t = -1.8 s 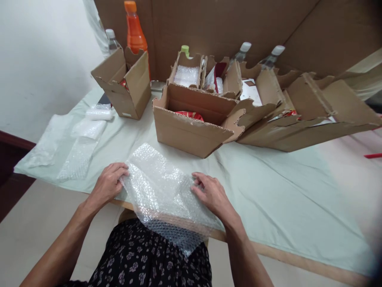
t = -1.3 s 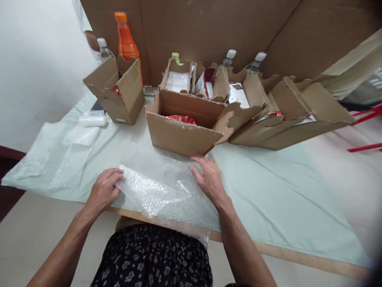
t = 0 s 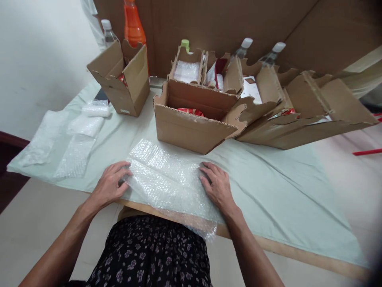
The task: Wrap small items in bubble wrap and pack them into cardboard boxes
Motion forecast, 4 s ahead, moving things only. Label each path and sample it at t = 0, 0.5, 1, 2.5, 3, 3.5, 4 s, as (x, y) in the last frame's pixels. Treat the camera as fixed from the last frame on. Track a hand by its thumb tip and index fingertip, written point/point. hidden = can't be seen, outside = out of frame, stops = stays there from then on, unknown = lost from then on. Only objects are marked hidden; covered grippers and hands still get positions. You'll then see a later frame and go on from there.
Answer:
clear bubble wrap sheet: (172, 185) (171, 185) (175, 186) (182, 180) stops
left hand: (124, 180)/(130, 176) (127, 175)/(128, 175) (129, 167)/(131, 166) (138, 160)/(138, 154) (138, 164)/(135, 167) (136, 163)/(136, 159) (135, 153)/(134, 153)
right hand: (200, 175)/(197, 170) (186, 202)/(181, 186) (214, 212)/(205, 195) (221, 197)/(221, 199) (217, 190)/(221, 191) (221, 193)/(224, 189) (216, 195)/(217, 191)

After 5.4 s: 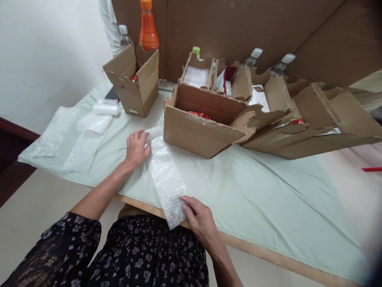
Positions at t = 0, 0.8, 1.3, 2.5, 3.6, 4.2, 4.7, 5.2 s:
clear bubble wrap sheet: (166, 175) (158, 166) (154, 159) (153, 159) (151, 162) (151, 166) (152, 170) (153, 172)
left hand: (147, 145)/(149, 134) (162, 198)/(163, 178) (150, 179)/(147, 162) (147, 185)/(152, 179) (145, 183)/(146, 174) (144, 177)/(143, 166) (142, 168)/(142, 164) (146, 173)/(144, 160)
right hand: (185, 204)/(177, 198) (179, 189)/(175, 182) (170, 183)/(173, 164) (165, 182)/(159, 181) (161, 178)/(155, 175) (162, 179)/(156, 173) (159, 182)/(157, 171) (159, 179)/(157, 177)

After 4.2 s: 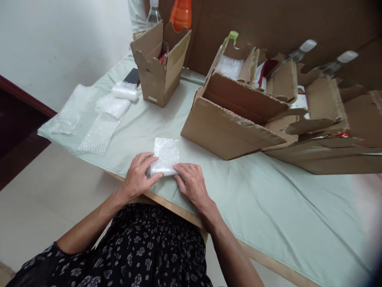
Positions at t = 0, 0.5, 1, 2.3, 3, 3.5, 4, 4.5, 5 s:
clear bubble wrap sheet: (166, 159) (166, 163) (169, 166) (323, 99) (252, 133) stops
open cardboard box with red snack packets: (234, 121) (234, 121) (234, 121) (237, 125) (239, 122) (230, 131) (187, 131) (197, 145) (183, 137)
left hand: (159, 169)/(158, 159) (158, 160)/(157, 155) (163, 166)/(160, 153) (207, 123)/(223, 122) (203, 124)/(223, 106) (206, 131)/(203, 112) (167, 147)/(155, 127) (169, 140)/(166, 118) (164, 162)/(161, 139)
right hand: (176, 174)/(171, 167) (173, 177)/(172, 165) (175, 174)/(172, 171) (332, 91)/(341, 92) (258, 128)/(262, 133) (248, 152)/(245, 155) (223, 163)/(224, 152) (205, 192)/(215, 177) (195, 169)/(198, 159)

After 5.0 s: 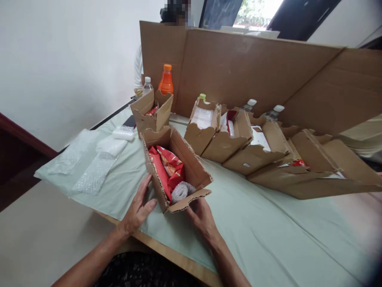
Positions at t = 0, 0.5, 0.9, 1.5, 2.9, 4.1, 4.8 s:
open cardboard box with red snack packets: (172, 171) (181, 153) (172, 147) (174, 128) (176, 121) stops
open cardboard box with red snack packets: (152, 112) (152, 112) (152, 112) (152, 112) (152, 112) (148, 119) (184, 170)
left hand: (154, 198)/(151, 175) (173, 195)/(164, 169) (159, 171)/(159, 166) (163, 150)/(161, 156) (178, 170)/(178, 156) (128, 143)/(132, 143) (137, 144)/(145, 148)
right hand: (184, 203)/(187, 192) (183, 184)/(185, 178) (179, 178)/(178, 169) (182, 176)/(177, 175) (180, 175)/(176, 174) (152, 127)/(151, 132) (223, 177)/(221, 171)

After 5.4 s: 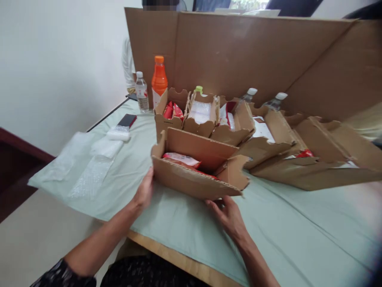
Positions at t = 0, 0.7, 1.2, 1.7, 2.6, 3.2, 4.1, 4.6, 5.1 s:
open cardboard box with red snack packets: (196, 167) (241, 163) (241, 162) (238, 162) (229, 164) stops
clear bubble wrap sheet: (119, 135) (119, 135) (121, 133) (131, 143) (233, 205) (212, 218) (239, 226) (219, 207) (201, 195)
left hand: (153, 165)/(162, 162) (169, 184)/(173, 178) (120, 140)/(123, 134) (138, 146)/(136, 141) (183, 179)/(191, 176) (206, 228)/(214, 192) (193, 234)/(198, 226) (174, 190)/(173, 182) (163, 177)/(166, 163)
right hand: (208, 199)/(211, 199) (232, 195)/(235, 193) (232, 194)/(236, 194) (235, 195)/(235, 195) (258, 211)/(252, 205) (228, 234)/(221, 229) (290, 228)/(274, 212) (274, 223)/(270, 212) (242, 206)/(246, 194)

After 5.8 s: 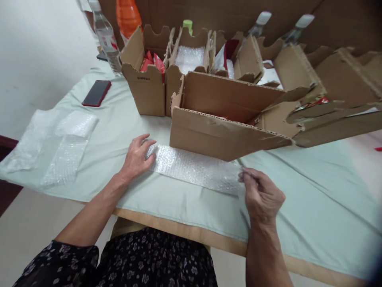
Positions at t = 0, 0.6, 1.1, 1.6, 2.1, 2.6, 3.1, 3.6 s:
clear bubble wrap sheet: (197, 169) (207, 182) (204, 191) (191, 205) (180, 198) (185, 188) (182, 187) (187, 190)
left hand: (152, 154)/(155, 143) (163, 169)/(178, 152) (158, 172)/(164, 167) unknown
right hand: (245, 173)/(241, 170) (253, 206)/(245, 211) (269, 217)/(259, 221) (269, 191)/(234, 188) (223, 177)/(221, 170) (238, 175)/(237, 167) (223, 171)/(232, 156) (227, 160)/(227, 156)

